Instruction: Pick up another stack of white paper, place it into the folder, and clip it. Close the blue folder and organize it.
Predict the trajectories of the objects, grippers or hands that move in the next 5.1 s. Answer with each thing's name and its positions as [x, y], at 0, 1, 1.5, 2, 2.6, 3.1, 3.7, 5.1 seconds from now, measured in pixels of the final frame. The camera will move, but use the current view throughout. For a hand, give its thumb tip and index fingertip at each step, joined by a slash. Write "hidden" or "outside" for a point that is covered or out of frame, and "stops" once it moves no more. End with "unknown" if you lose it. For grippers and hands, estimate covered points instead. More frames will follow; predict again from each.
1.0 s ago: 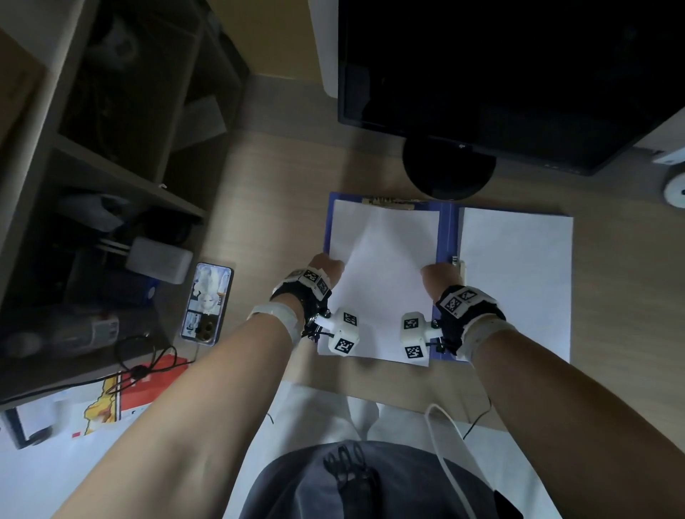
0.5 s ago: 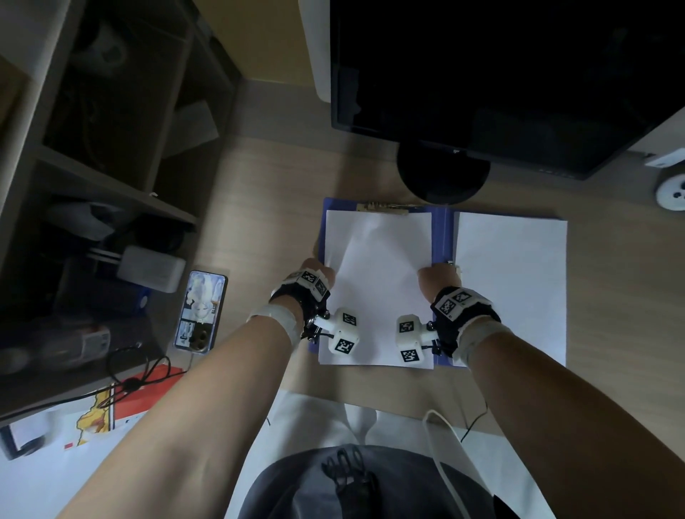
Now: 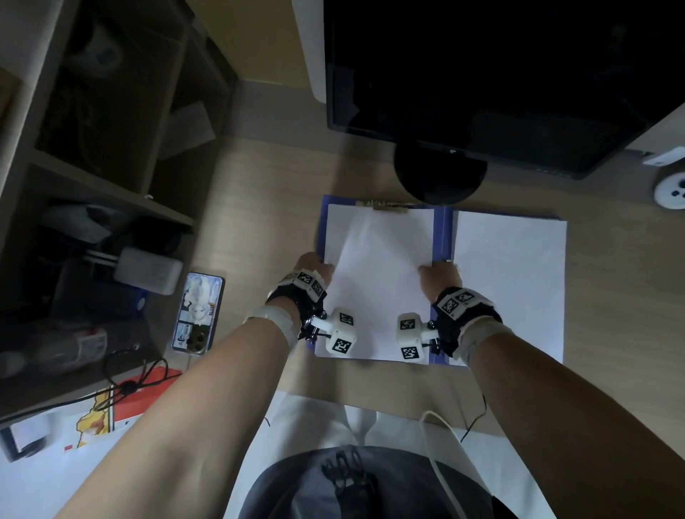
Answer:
blue folder: [441, 281] [441, 281] [441, 281] [441, 281] [441, 281] [441, 281] [442, 286] [502, 287]
left hand: [332, 264]/[329, 267] [328, 249]/[324, 242] [348, 258]/[345, 264] [349, 258]/[345, 260] [339, 261]/[345, 254] [317, 266]/[312, 264] [333, 260]/[322, 268] [480, 298]/[457, 296]
right hand: [432, 273]/[426, 271] [436, 250]/[442, 241] [403, 223]/[414, 203] [382, 227]/[377, 184] [369, 227]/[358, 191] [389, 251]/[403, 224] [396, 273]/[411, 248] [573, 300]/[573, 301]

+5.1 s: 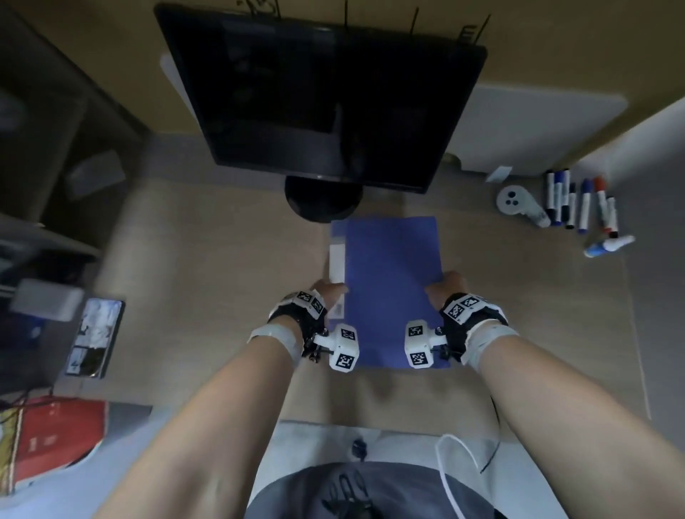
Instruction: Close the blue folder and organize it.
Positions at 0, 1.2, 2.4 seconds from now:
blue folder: [387, 291] [219, 272] [178, 194]
left hand: [351, 296]/[339, 299] [162, 269]/[166, 293] [136, 244]/[133, 246]
right hand: [430, 291]/[432, 293] [244, 289]/[266, 297] [222, 258]/[230, 256]

